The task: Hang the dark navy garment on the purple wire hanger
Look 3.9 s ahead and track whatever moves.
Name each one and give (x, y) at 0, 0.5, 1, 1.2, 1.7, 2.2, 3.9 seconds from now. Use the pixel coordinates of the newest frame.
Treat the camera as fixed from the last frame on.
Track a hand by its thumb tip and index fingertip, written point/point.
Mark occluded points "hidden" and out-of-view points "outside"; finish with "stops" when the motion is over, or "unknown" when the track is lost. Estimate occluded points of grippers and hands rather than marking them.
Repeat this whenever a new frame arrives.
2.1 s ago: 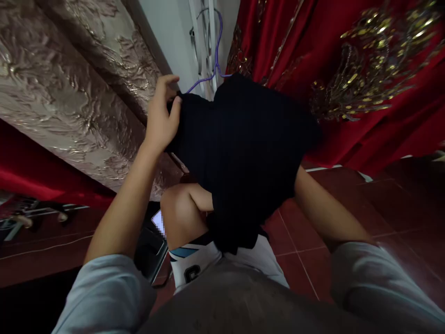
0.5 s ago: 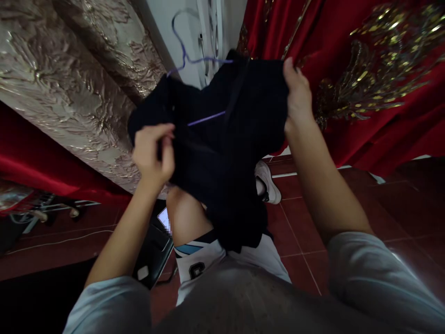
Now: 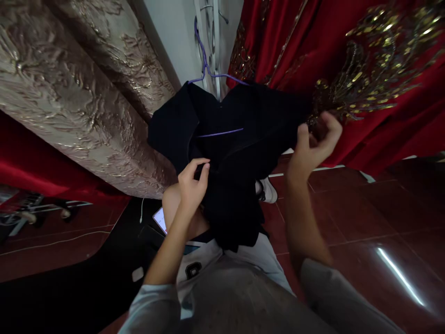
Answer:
dark navy garment: (226, 148) (227, 146) (223, 145) (226, 142) (231, 151) (243, 160) (237, 177)
left hand: (208, 164)/(210, 161) (216, 179)/(202, 167) (223, 176)/(225, 177) (228, 171)/(230, 171) (196, 90)/(196, 96) (196, 153)/(194, 159) (212, 183)/(204, 185)
right hand: (301, 129)/(307, 124) (228, 180)/(227, 188) (228, 131)/(227, 149) (236, 75)/(228, 112) (224, 125)/(224, 140) (237, 161)/(235, 173) (229, 95)/(238, 118)

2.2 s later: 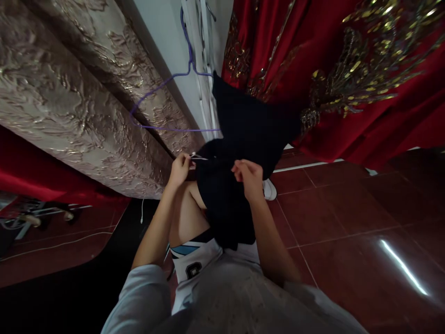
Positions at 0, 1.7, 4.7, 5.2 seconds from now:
dark navy garment: (240, 158) (233, 176) (200, 185) (216, 153)
purple wire hanger: (191, 97) (191, 97) (205, 116) (208, 82)
left hand: (193, 153)/(191, 159) (209, 183)/(202, 185) unknown
right hand: (233, 160)/(232, 172) (221, 92)/(232, 116) (245, 140)/(251, 115) (260, 116)/(267, 75)

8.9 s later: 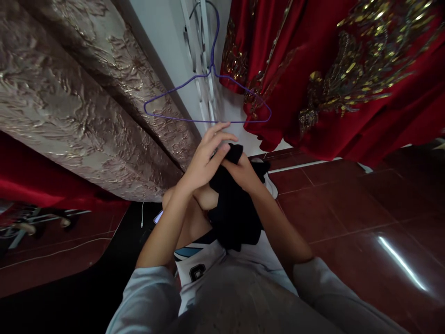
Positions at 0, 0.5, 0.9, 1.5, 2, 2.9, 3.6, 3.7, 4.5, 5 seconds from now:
dark navy garment: (235, 199) (225, 181) (225, 169) (240, 146) (241, 145) (198, 197) (197, 188) (202, 172) (220, 154) (221, 144)
purple wire hanger: (209, 97) (209, 97) (229, 93) (216, 78) (214, 79) (162, 147) (164, 137) (164, 105) (201, 90) (201, 90)
left hand: (228, 147)/(238, 142) (177, 169)/(172, 175) (177, 119)/(171, 115) (174, 104)/(165, 95) (170, 112)/(170, 111) (166, 139)/(180, 142) (131, 116)/(143, 122) (123, 120)/(124, 108) (207, 155)/(207, 145) (219, 167)/(218, 161)
right hand: (218, 159)/(216, 157) (219, 128)/(217, 122) (237, 129)/(237, 126) unknown

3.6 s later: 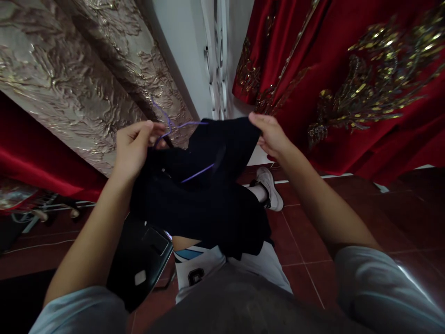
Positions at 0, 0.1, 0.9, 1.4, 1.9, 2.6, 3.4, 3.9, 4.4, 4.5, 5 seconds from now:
dark navy garment: (205, 190) (211, 176) (229, 160) (230, 151) (228, 149) (224, 151) (232, 150) (247, 177) (236, 195) (229, 187) (227, 183)
purple wire hanger: (179, 141) (184, 113) (218, 102) stops
left hand: (153, 120)/(161, 126) (148, 124)/(149, 114) (216, 160)/(217, 150) (228, 172)/(226, 167) (224, 183)/(221, 178) (231, 183)/(232, 184) (167, 112)/(171, 113) (208, 156)/(205, 160) (217, 185)/(213, 189) (201, 189)/(192, 189) (171, 160)/(166, 166)
right hand: (252, 106)/(253, 126) (269, 79)/(266, 108) (304, 111)/(306, 114) (234, 175)/(235, 193) (233, 186)/(233, 194) (229, 121)/(228, 141) (218, 152)/(222, 163) (239, 177)/(243, 177) unknown

